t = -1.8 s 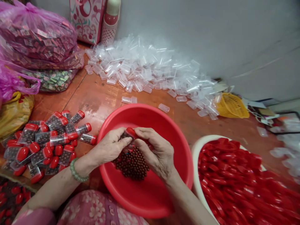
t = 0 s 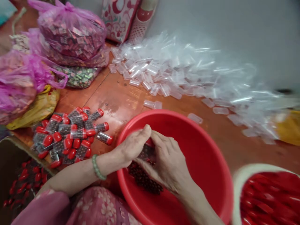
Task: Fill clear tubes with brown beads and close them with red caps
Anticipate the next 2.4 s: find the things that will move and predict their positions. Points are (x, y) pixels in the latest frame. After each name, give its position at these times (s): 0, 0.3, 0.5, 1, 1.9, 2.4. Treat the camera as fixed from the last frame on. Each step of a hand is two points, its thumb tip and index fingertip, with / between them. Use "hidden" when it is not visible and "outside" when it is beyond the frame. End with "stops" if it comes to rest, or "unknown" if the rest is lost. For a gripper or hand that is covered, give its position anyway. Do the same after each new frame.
red plastic basin: (174, 172) (174, 172) (174, 172) (174, 172) (174, 160) (185, 157)
bead-filled tube with red cap: (148, 151) (149, 162) (130, 147) (102, 124) (110, 123) hidden
clear plastic tube: (149, 104) (149, 104) (149, 104) (149, 104) (154, 132) (148, 161)
left hand: (151, 127)/(161, 140) (144, 134)/(151, 141) (140, 134)/(150, 137) (102, 127)/(102, 127) (136, 131)/(130, 130) (151, 132)/(147, 124)
right hand: (135, 153)/(145, 131) (138, 158)/(143, 135) (139, 158)/(143, 138) (151, 102)/(151, 98) (145, 131)/(152, 129) (142, 158)/(151, 159)

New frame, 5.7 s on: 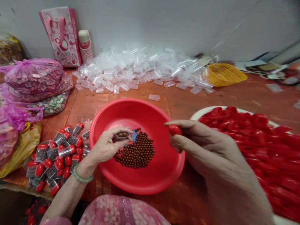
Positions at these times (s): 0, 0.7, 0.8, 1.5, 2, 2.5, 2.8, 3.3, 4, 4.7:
clear plastic tube: (122, 136) (116, 136) (114, 136) (113, 133) (115, 134) (115, 135) (113, 136) (115, 135) (116, 138) (115, 139)
red plastic cap: (175, 130) (134, 128) (133, 128) (127, 130) (118, 128) (116, 130) (115, 131) (117, 130) (118, 133) (117, 134)
left hand: (134, 143)/(135, 137) (129, 138)/(126, 138) (127, 139)/(125, 136) (125, 136)/(123, 134) (129, 139)/(131, 136) (127, 139)/(124, 141) (124, 137)/(121, 145) (127, 141)/(122, 144) (126, 145)/(120, 147) (125, 147)/(117, 147)
right hand: (168, 139)/(164, 127) (135, 122)/(139, 115) (136, 123)/(140, 116) (130, 133)/(124, 127) (121, 132)/(116, 124) (118, 132)/(113, 129) (112, 146)/(110, 129) (117, 132)/(114, 128) (119, 135)/(115, 131) (119, 139)/(114, 131)

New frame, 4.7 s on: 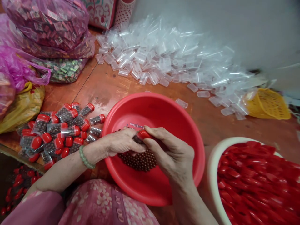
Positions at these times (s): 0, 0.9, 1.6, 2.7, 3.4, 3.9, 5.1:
red plastic basin: (153, 148) (153, 148) (153, 148) (153, 148) (153, 148) (153, 148) (158, 140)
clear plastic tube: (139, 139) (143, 145) (137, 137) (118, 143) (83, 116) (93, 126) hidden
red plastic cap: (143, 134) (149, 134) (139, 126) (123, 133) (83, 108) hidden hidden
clear plastic tube: (143, 78) (143, 78) (143, 78) (143, 78) (134, 68) (132, 78) (143, 152)
left hand: (151, 154)/(138, 149) (149, 119)/(154, 151) (134, 113)/(155, 134) (122, 126)/(126, 143) (85, 122)/(83, 114) (100, 121)/(101, 115) (133, 134)/(140, 112)
right hand: (144, 140)/(143, 129) (134, 148)/(151, 124) (127, 144)/(138, 118) (126, 152)/(130, 121) (130, 75)/(135, 74) (133, 82)/(135, 74) (150, 154)/(148, 157)

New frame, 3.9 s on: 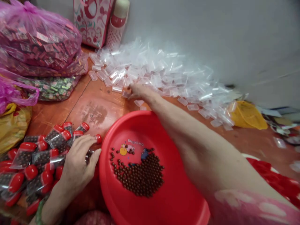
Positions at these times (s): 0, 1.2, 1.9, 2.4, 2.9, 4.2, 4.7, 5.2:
red plastic basin: (152, 174) (165, 169) (166, 174) (173, 189) stops
clear plastic tube: (127, 92) (149, 179) (141, 193) (173, 197) (178, 198) (168, 192) (178, 197) (200, 212)
left hand: (97, 149)/(98, 140) (139, 172)/(145, 145) (126, 156)/(129, 137) (167, 206)/(169, 163) (176, 195)/(168, 180) (178, 202)/(166, 180) (162, 205)/(174, 169) (182, 220)/(189, 179)
right hand: (128, 96)/(129, 88) (153, 178)/(152, 181) (138, 198)/(128, 186) (165, 208)/(147, 191) (193, 209)/(189, 188) (175, 206)/(187, 199) (236, 208)/(235, 206) unknown

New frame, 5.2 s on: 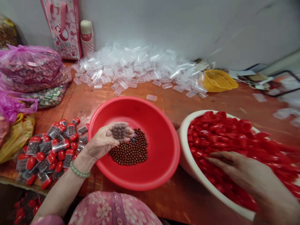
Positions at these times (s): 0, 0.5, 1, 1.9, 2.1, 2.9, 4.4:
clear plastic tube: (119, 131) (125, 134) (114, 131) (115, 134) (116, 135) (121, 140) (122, 138)
red plastic cap: hidden (188, 133) (129, 134) (130, 138) (131, 140) (124, 135) (123, 133)
left hand: (121, 145)/(129, 126) (143, 141)/(137, 137) (128, 133)/(121, 130) (129, 135)/(126, 134) (130, 137)/(127, 136) (137, 148)/(131, 149) (136, 145)/(132, 148)

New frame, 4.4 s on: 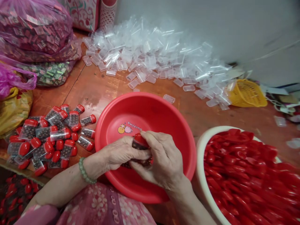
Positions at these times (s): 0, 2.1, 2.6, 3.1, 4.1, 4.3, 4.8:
red plastic basin: (145, 147) (145, 147) (144, 141) (142, 141) (149, 136) (150, 141) (151, 152)
clear plastic tube: (140, 145) (63, 112) hidden hidden hidden hidden hidden
red plastic cap: (141, 139) (63, 103) hidden hidden hidden hidden hidden
clear plastic tube: (134, 83) (134, 83) (130, 84) (145, 113) (120, 159) (119, 163) (139, 144)
left hand: (164, 162)/(149, 159) (79, 122)/(76, 115) (104, 124)/(99, 113) (111, 126)/(112, 112) (122, 124)/(126, 109) (118, 123)/(123, 109) (141, 153)/(144, 128)
right hand: (131, 153)/(139, 132) (162, 87)/(158, 89) (123, 77)/(125, 74) (148, 115)/(146, 118) (125, 171)/(117, 166) (122, 173)/(113, 161) (143, 159)/(129, 140)

